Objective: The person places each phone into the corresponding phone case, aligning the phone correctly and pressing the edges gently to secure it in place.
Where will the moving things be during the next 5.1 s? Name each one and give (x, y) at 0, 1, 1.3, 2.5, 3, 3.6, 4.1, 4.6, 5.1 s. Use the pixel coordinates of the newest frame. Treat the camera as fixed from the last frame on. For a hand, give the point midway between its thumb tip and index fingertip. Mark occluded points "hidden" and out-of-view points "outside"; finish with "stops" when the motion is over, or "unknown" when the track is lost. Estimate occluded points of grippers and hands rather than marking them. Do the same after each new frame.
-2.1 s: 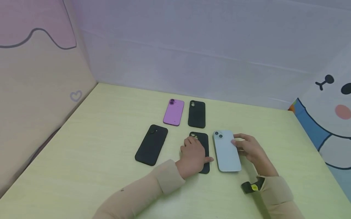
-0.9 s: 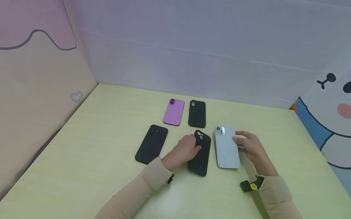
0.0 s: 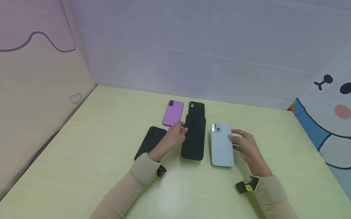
light blue phone: (222, 145) (210, 140) (208, 139) (202, 135) stops
black phone case: (194, 137) (196, 135) (196, 135) (198, 135) stops
left hand: (186, 127) (188, 125) (188, 124) (188, 125) (189, 127) (189, 128) (189, 128) (193, 131) (192, 131)
right hand: (229, 133) (216, 128) (215, 127) (210, 124) (209, 124) (208, 124) (207, 124) (210, 122) (210, 121)

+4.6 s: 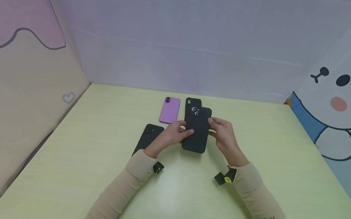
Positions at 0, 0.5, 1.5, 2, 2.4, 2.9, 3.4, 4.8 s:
light blue phone: (197, 130) (196, 130) (199, 131) (202, 127) (204, 122) (203, 121) (203, 122) (202, 119)
black phone case: (197, 130) (196, 130) (199, 131) (202, 127) (204, 122) (203, 121) (203, 122) (202, 119)
right hand: (206, 119) (207, 117) (212, 115) (217, 114) (220, 113) (220, 111) stops

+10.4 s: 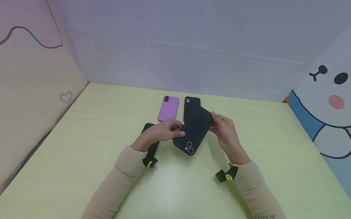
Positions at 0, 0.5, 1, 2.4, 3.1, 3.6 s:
light blue phone: (194, 131) (195, 126) (194, 121) (188, 139) (189, 142) (192, 146)
black phone case: (194, 131) (195, 126) (194, 121) (188, 139) (189, 142) (192, 146)
left hand: (181, 135) (181, 131) (174, 119) (173, 128) (174, 130) (166, 115)
right hand: (209, 115) (213, 115) (215, 115) (193, 140) (196, 144) (198, 147)

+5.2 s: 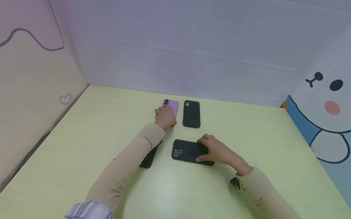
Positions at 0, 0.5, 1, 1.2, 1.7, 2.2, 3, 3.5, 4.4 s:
right hand: (196, 152) (196, 137) (197, 124) (196, 121) (194, 117) (193, 116) (189, 116) (189, 114) (199, 111)

